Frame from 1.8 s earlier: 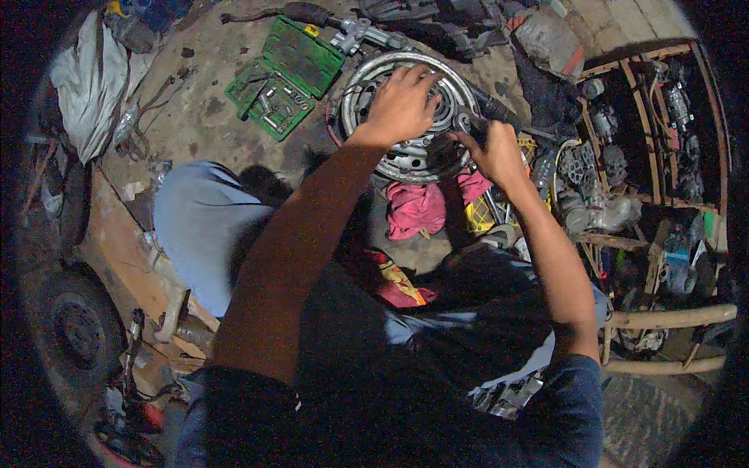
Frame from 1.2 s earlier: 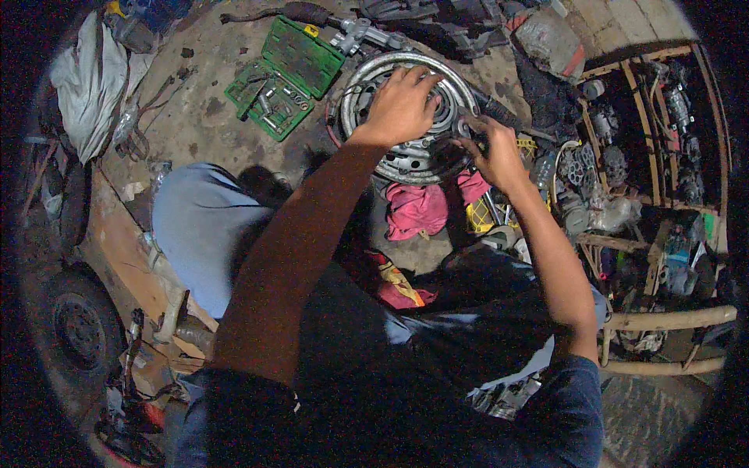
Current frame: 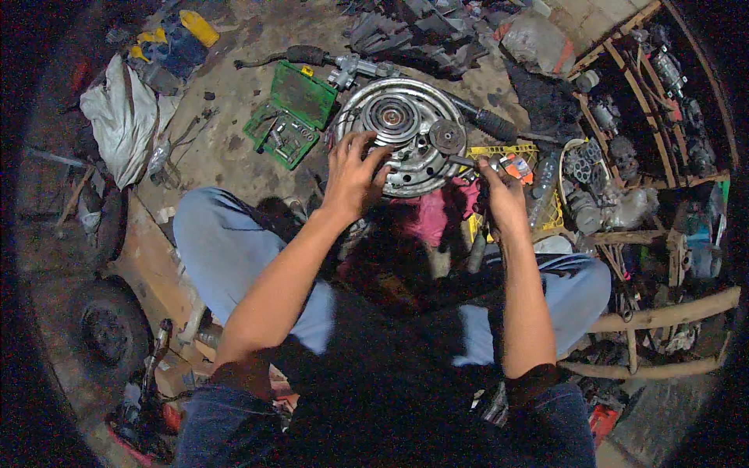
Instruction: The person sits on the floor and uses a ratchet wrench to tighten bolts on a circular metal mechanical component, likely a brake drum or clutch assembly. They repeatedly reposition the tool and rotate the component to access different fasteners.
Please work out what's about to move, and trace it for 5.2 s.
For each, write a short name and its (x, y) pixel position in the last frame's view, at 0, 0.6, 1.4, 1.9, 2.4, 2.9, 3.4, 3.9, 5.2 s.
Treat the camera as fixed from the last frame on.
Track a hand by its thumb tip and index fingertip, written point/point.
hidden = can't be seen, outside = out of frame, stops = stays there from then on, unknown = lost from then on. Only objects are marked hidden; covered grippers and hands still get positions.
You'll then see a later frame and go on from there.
ratchet wrench with green and black handle: (486, 220) (464, 201) (451, 169) (449, 172) (457, 178) (442, 177) stops
left hand: (386, 168)/(388, 147) (422, 169)/(430, 149) (401, 142)/(407, 115) (394, 146)/(405, 117) (395, 145)/(404, 119) (392, 144)/(402, 120) (395, 144)/(405, 118) (395, 142)/(408, 103) (394, 141)/(405, 103)
right hand: (484, 162)/(487, 172) (450, 150)/(445, 155) (439, 141)/(429, 122) (433, 147)/(432, 126) (426, 141)/(443, 126) (444, 156)/(429, 125) (432, 146)/(431, 123) (440, 138)/(420, 122) (426, 141)/(433, 114)

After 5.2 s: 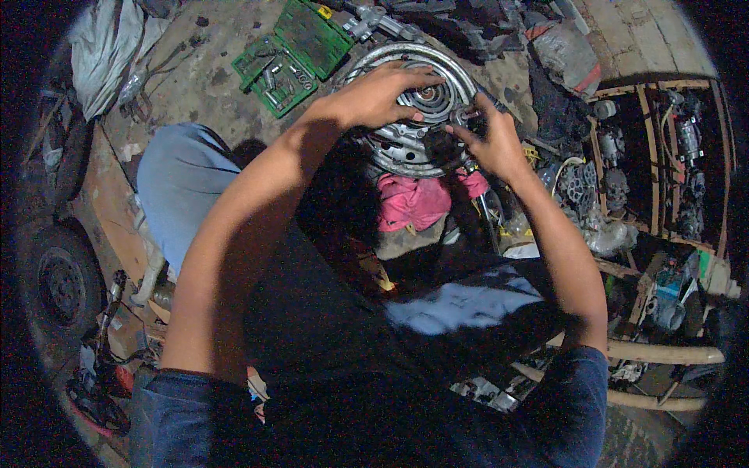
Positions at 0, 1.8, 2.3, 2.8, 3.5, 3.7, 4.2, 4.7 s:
ratchet wrench with green and black handle: (459, 171) (457, 169) (457, 169) (457, 170) (459, 169) (458, 169) (461, 171) (491, 160)
left hand: (419, 117)/(444, 80) (419, 117)/(436, 73) (418, 116)/(436, 73) (418, 117)/(435, 72) (419, 116)/(438, 73) (418, 117)/(437, 75) (443, 143)/(469, 118) (446, 137)/(463, 112)
right hand: (454, 127)/(469, 101) (456, 132)/(469, 115) (452, 134)/(467, 109) (453, 136)/(463, 116) (464, 126)/(469, 105) (456, 136)/(461, 115) (453, 143)/(459, 125) (506, 184)/(492, 161)

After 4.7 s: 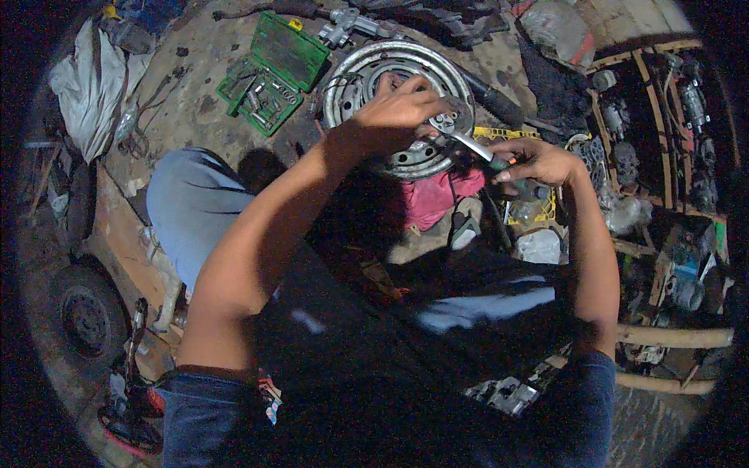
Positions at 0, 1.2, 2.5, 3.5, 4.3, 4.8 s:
ratchet wrench with green and black handle: (483, 153) (452, 179) (455, 176) (437, 172) (456, 178) (462, 182)
left hand: (431, 137)/(446, 108) (433, 131)/(441, 114) (437, 130)/(446, 113) (420, 107)/(426, 91) (413, 120)/(427, 94) (412, 122)/(424, 94)
right hand: (500, 178)/(485, 155) (460, 206)/(448, 219) (459, 196)/(460, 208) (440, 129)/(451, 109) (448, 136)/(463, 127) (438, 130)/(463, 127)

